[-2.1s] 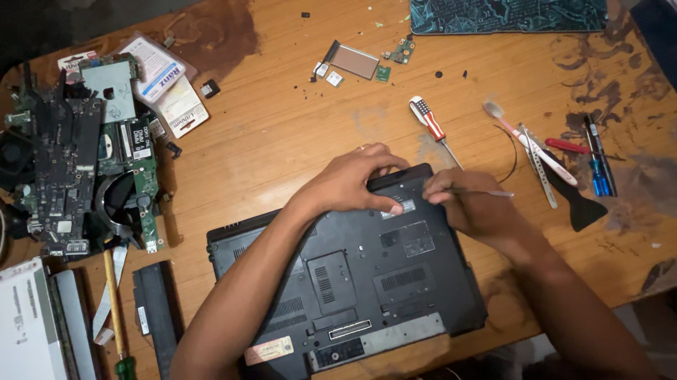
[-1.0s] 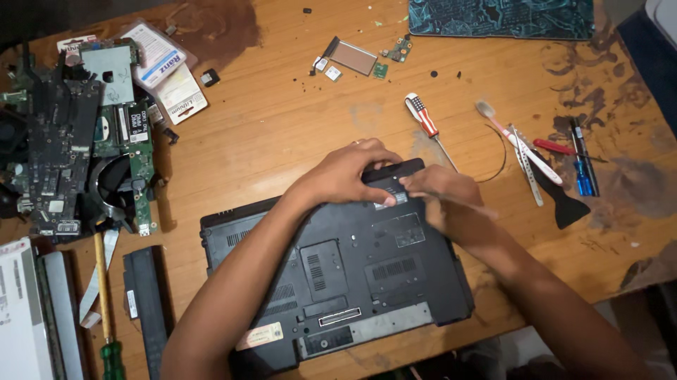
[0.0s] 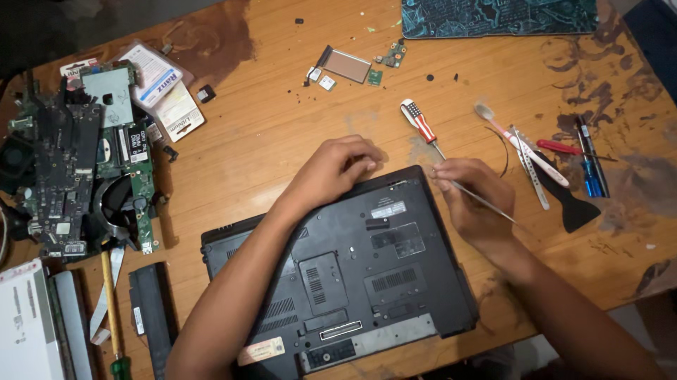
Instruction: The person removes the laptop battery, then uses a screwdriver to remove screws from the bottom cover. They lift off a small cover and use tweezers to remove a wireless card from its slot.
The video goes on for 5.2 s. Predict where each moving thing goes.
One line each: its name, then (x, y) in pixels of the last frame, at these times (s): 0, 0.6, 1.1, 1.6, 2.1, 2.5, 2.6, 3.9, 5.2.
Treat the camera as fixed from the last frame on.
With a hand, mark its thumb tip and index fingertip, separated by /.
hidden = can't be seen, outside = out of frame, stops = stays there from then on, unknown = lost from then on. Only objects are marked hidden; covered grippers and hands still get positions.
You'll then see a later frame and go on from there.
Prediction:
thin metal spudger: (481, 201) (479, 191) (483, 192) (485, 192) (463, 195) (414, 203) (414, 203) (438, 210) (404, 206)
left hand: (371, 166)/(380, 160) (400, 188)/(398, 183) (399, 185)/(394, 182) (401, 186)/(394, 182) (363, 149)/(358, 144) (363, 154)/(360, 154) (363, 154)/(360, 154) (354, 153)/(346, 155) (353, 156)/(345, 159)
right hand: (442, 178)/(441, 176) (443, 173)/(443, 169) (442, 174)/(447, 168) (444, 174)/(448, 168) (436, 183)/(435, 183) (409, 195)/(397, 185) (409, 195)/(398, 182) (415, 191)/(410, 178) (406, 189)/(407, 182)

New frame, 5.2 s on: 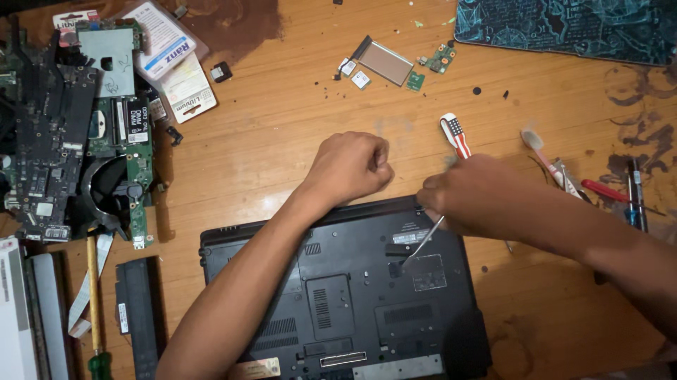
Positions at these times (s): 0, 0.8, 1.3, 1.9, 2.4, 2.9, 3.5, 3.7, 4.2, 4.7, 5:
thin metal spudger: (432, 231) (505, 230) (512, 221) (480, 236) (461, 212) (461, 202) (454, 198) (455, 199) (452, 192) stops
small narrow black plastic cover: (397, 250) (397, 250) (398, 234) (437, 195) (428, 197) stops
left hand: (384, 169)/(374, 170) (396, 217)/(396, 209) (399, 241)/(403, 230) (431, 183)/(428, 180) (419, 197)/(425, 190) (417, 203)/(415, 194) (419, 207)/(417, 194) (415, 208)/(414, 197) (414, 200)/(414, 197) (421, 205)/(414, 198) (417, 200)/(411, 197)
right hand: (436, 214)/(438, 205) (478, 203)/(486, 194) (491, 191)/(501, 185) (449, 211)/(462, 194) (444, 202)/(439, 191) (441, 198)/(437, 190) (438, 203)/(436, 193) (438, 206)/(434, 193) (437, 200)/(438, 197) stops

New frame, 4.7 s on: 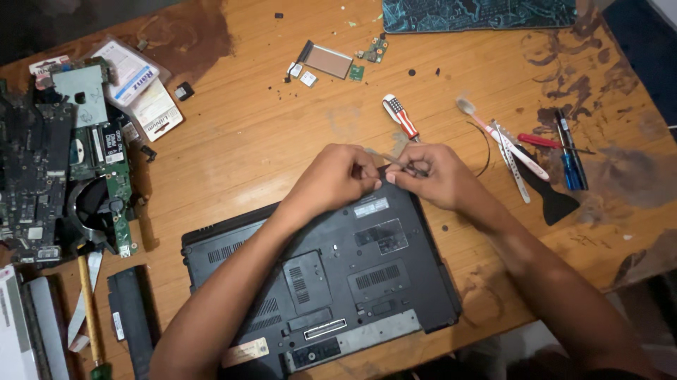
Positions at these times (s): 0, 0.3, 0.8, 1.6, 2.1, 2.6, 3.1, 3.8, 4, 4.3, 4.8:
thin metal spudger: (400, 161) (400, 160) (464, 121) (451, 140) (427, 132) stops
screwdriver with flag-pattern handle: (408, 127) (408, 127) (408, 127) (408, 127) (408, 127) (518, 108) (452, 117) (427, 138) (415, 139) (424, 126) (428, 134)
small narrow black plastic cover: (383, 175) (382, 175) (381, 178) (384, 178) (384, 178) (371, 187) stops
left hand: (379, 184)/(372, 179) (376, 181)/(371, 180) (373, 172)/(371, 176) (376, 177)/(364, 179) (376, 177)/(366, 179) (379, 170)/(388, 164) (379, 178)/(390, 172) (382, 183)/(392, 172) (384, 179)/(390, 170) (383, 173)/(395, 172) (382, 170)/(398, 165)
right hand: (391, 177)/(393, 178) (390, 175)/(393, 175) (461, 126)/(464, 121) (447, 152)/(453, 137) (434, 162)/(441, 159) (446, 137)/(444, 131) (407, 152)/(403, 155) (399, 165)/(392, 164) (379, 173)/(392, 164) (392, 172)/(389, 149) (394, 169)/(393, 151)

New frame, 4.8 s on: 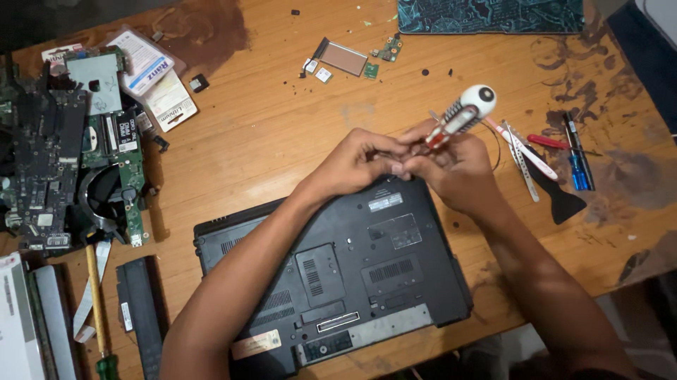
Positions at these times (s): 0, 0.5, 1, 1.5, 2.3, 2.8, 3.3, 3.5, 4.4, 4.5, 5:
screwdriver with flag-pattern handle: (444, 131) (436, 136) (434, 134) (435, 134) (426, 147) (451, 140) (397, 229) (404, 236) (407, 288) (404, 281) (411, 290)
left hand: (396, 166)/(412, 161) (397, 165)/(402, 164) (400, 164)/(403, 165) (397, 166)/(405, 168) (391, 167)/(402, 170) (400, 191)/(401, 183) (385, 287)/(385, 272) (387, 291)/(384, 276) (389, 304)/(385, 289) (389, 304)/(387, 289) (380, 291)/(390, 288)
right hand: (409, 164)/(410, 146) (410, 162)/(408, 154) (426, 152)/(415, 133) (412, 153)/(415, 138) (416, 162)/(404, 153) (412, 168)/(412, 166) (392, 264)/(385, 259) (395, 268)/(386, 267) (401, 320)/(408, 270) (398, 315)/(403, 269) (409, 315)/(392, 281)

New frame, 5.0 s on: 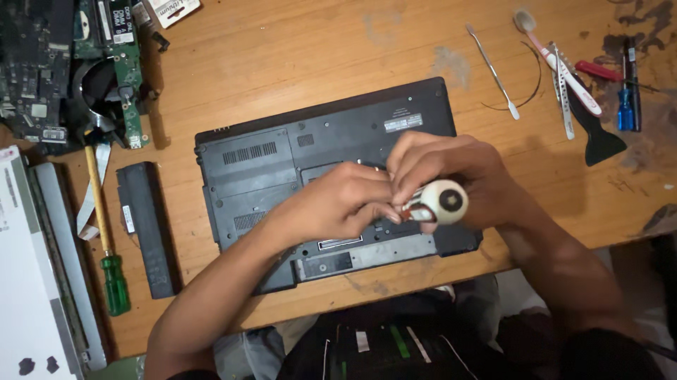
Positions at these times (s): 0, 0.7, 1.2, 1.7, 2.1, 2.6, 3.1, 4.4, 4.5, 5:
screwdriver with flag-pattern handle: (423, 208) (422, 224) (414, 232) (416, 184) (413, 191) (417, 184) (437, 171) (477, 158) (487, 169) (482, 191)
left hand: (387, 212)/(399, 209) (391, 225)/(400, 221) (398, 235)/(397, 216) (397, 221)/(398, 203) (399, 228)/(402, 208) (402, 226)/(397, 206) (403, 228)/(400, 205) (423, 211)/(428, 200) (424, 211)/(428, 201) (427, 215)/(426, 201)
right hand: (418, 229)/(403, 195) (418, 237)/(404, 217) (399, 237)/(402, 215) (397, 222)/(390, 203) (406, 219)/(397, 201) (405, 222)/(397, 199) (407, 213)/(396, 195) (445, 203)/(429, 172) (450, 211)/(437, 174) (470, 232)/(465, 189)

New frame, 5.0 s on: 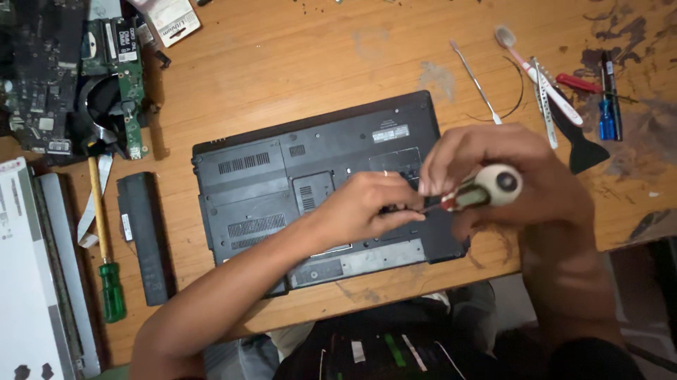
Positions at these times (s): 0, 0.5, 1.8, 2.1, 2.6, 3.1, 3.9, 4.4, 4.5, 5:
screwdriver with flag-pattern handle: (465, 196) (472, 228) (447, 207) (457, 211) (450, 190) (490, 118) (541, 55) (547, 61) (543, 58) (483, 63)
black vented access cover: hidden hidden hidden hidden hidden (390, 204) (398, 204) (398, 198) (395, 184) (360, 140)
left hand: (418, 221)/(417, 208) (422, 225)/(421, 216) (416, 224)/(422, 211) (418, 222)/(421, 208) (415, 218)/(421, 207) (390, 207)/(381, 188) (371, 226)/(376, 203) (374, 208)/(383, 193) (373, 196)/(383, 180) (351, 145)/(353, 127)
right hand: (454, 235)/(449, 194) (459, 231)/(437, 229) (453, 242)/(429, 215) (449, 236)/(427, 215) (441, 214)/(420, 201) (461, 163)/(443, 161) (520, 80)/(508, 73) (523, 86)/(512, 77) (520, 85)/(511, 77) (473, 100)/(495, 90)

